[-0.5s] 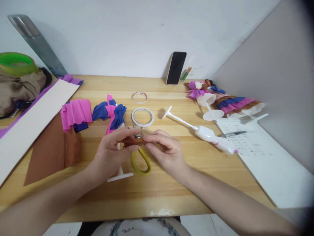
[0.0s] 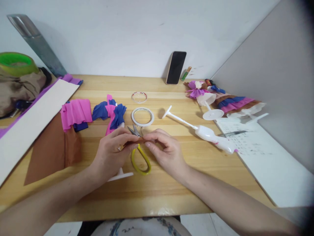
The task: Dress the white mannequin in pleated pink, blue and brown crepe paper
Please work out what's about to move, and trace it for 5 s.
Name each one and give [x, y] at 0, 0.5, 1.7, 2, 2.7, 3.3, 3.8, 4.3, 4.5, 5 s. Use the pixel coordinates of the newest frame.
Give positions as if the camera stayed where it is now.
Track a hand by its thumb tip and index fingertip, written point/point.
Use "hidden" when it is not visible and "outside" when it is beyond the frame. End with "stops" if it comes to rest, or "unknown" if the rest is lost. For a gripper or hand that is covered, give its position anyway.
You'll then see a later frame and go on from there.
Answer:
pleated brown crepe paper strip: [136, 141] [139, 140] [135, 141] [126, 140] [114, 113] [114, 114] [103, 106] [110, 111] stops
left hand: [136, 141]/[141, 141] [135, 141]/[136, 146] [140, 142]/[139, 147] [134, 121]/[136, 139] [118, 106]/[116, 116] [118, 111]/[119, 117] [103, 102]/[110, 103] [111, 106]/[118, 107] [113, 107]/[119, 109] [108, 112]/[115, 108]
right hand: [148, 141]/[143, 141] [147, 141]/[146, 143] [142, 140]/[144, 141] [136, 133]/[137, 135] [115, 112]/[118, 114] [116, 105]/[125, 111] [115, 107]/[117, 110] [110, 110]/[120, 116] [109, 111]/[121, 117] [111, 111]/[125, 116]

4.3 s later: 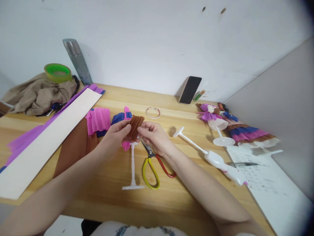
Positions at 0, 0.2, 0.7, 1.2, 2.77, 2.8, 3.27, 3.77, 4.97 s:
pleated brown crepe paper strip: [134, 127] [137, 128] [135, 127] [133, 132] [134, 134] [134, 134] [133, 131] [133, 131] [134, 124]
left hand: [137, 125]/[140, 124] [139, 126]/[141, 125] [132, 127]/[136, 124] [129, 128]/[131, 121] [126, 127]/[128, 131] [126, 127]/[128, 131] [128, 129]/[130, 127] [127, 128]/[131, 129] [130, 129]/[135, 130]
right hand: [136, 128]/[140, 132] [135, 129]/[142, 133] [134, 127]/[145, 132] [134, 133]/[145, 136] [138, 129]/[141, 140] [139, 129]/[141, 140] [136, 131]/[141, 139] [136, 131]/[139, 138] [137, 131]/[137, 114]

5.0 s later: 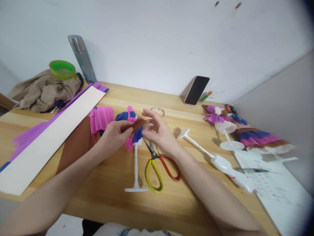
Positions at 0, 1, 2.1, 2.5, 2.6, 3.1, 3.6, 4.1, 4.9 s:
pleated brown crepe paper strip: [138, 124] [146, 121] [144, 131] [142, 133] [142, 132] [143, 128] [146, 135] stops
left hand: [134, 129]/[138, 130] [129, 119]/[131, 116] [140, 135]/[143, 135] [141, 135]/[143, 136] [142, 135]/[143, 132] [138, 127]/[139, 127] [143, 132]/[139, 145] [142, 131]/[133, 145] [142, 136]/[148, 126]
right hand: [141, 132]/[141, 113] [150, 123]/[152, 123] [144, 137]/[139, 127] [144, 136]/[139, 132] [145, 136]/[140, 132] [148, 130]/[146, 130] [144, 136]/[140, 140] [144, 136]/[139, 135] [147, 135]/[145, 138]

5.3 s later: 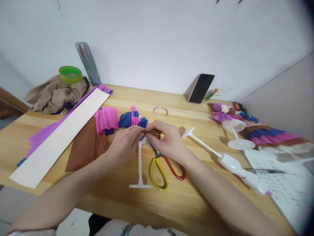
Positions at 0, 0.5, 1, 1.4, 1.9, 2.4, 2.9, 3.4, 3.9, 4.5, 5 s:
pleated brown crepe paper strip: [150, 132] [148, 134] [148, 133] [150, 130] [145, 131] [145, 125] [145, 129] [144, 130] [148, 129] [147, 131] [146, 132]
left hand: [142, 133]/[145, 136] [145, 136]/[147, 140] [142, 135]/[143, 142] [143, 133]/[148, 132] [142, 131]/[145, 132] [139, 129]/[142, 129] [144, 133]/[145, 137] [144, 131]/[138, 141] [141, 128]/[141, 132] [132, 125]/[131, 131] [137, 128]/[132, 136]
right hand: [148, 133]/[145, 134] [149, 134]/[149, 136] [149, 134]/[148, 137] [150, 133]/[147, 131] [151, 132]/[148, 133] [144, 132]/[145, 132] [142, 132]/[148, 133] [141, 135]/[147, 135] [146, 129]/[152, 133] [146, 131]/[151, 134] [144, 133]/[150, 136]

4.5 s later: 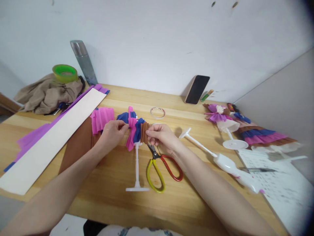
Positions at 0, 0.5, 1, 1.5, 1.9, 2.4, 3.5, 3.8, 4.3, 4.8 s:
pleated brown crepe paper strip: [144, 132] [143, 133] [140, 137] [140, 138] [142, 135] [142, 137] stops
left hand: [129, 126]/[128, 132] [134, 129]/[129, 138] [141, 136]/[138, 142] [141, 136]/[133, 144] [141, 134]/[135, 144] [141, 136]/[133, 142] [136, 125]/[124, 135] [138, 128]/[128, 138] [141, 132]/[130, 136] [146, 129]/[138, 130]
right hand: [143, 133]/[149, 135] [141, 134]/[148, 137] [137, 139]/[144, 141] [137, 138]/[144, 140] [140, 135]/[147, 138] [143, 137]/[149, 140] [143, 134]/[147, 140] [140, 133]/[146, 141] [137, 134]/[144, 140] [139, 131]/[146, 139]

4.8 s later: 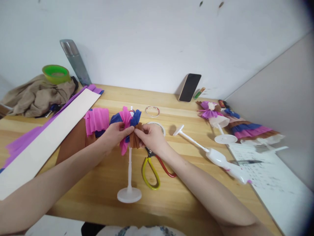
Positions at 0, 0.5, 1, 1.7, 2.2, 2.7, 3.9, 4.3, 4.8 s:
pleated brown crepe paper strip: [136, 136] [146, 130] [148, 126] [144, 126] [148, 123] [148, 124] [142, 124] [143, 123] [144, 122]
white mannequin in pink and blue crepe paper: [130, 130] [137, 118] [138, 114] [136, 114] stops
left hand: [140, 127]/[133, 129] [148, 117]/[143, 119] [146, 115]/[142, 118] [142, 110]/[143, 112] [141, 109]/[144, 109] [136, 105]/[141, 108] stops
right hand: [134, 130]/[141, 138] [142, 123]/[152, 132] [144, 121]/[159, 120] [148, 120]/[152, 127] [153, 113]/[155, 121] [156, 114]/[160, 123] [146, 117]/[148, 123] [144, 120]/[150, 124] [146, 116]/[152, 124]

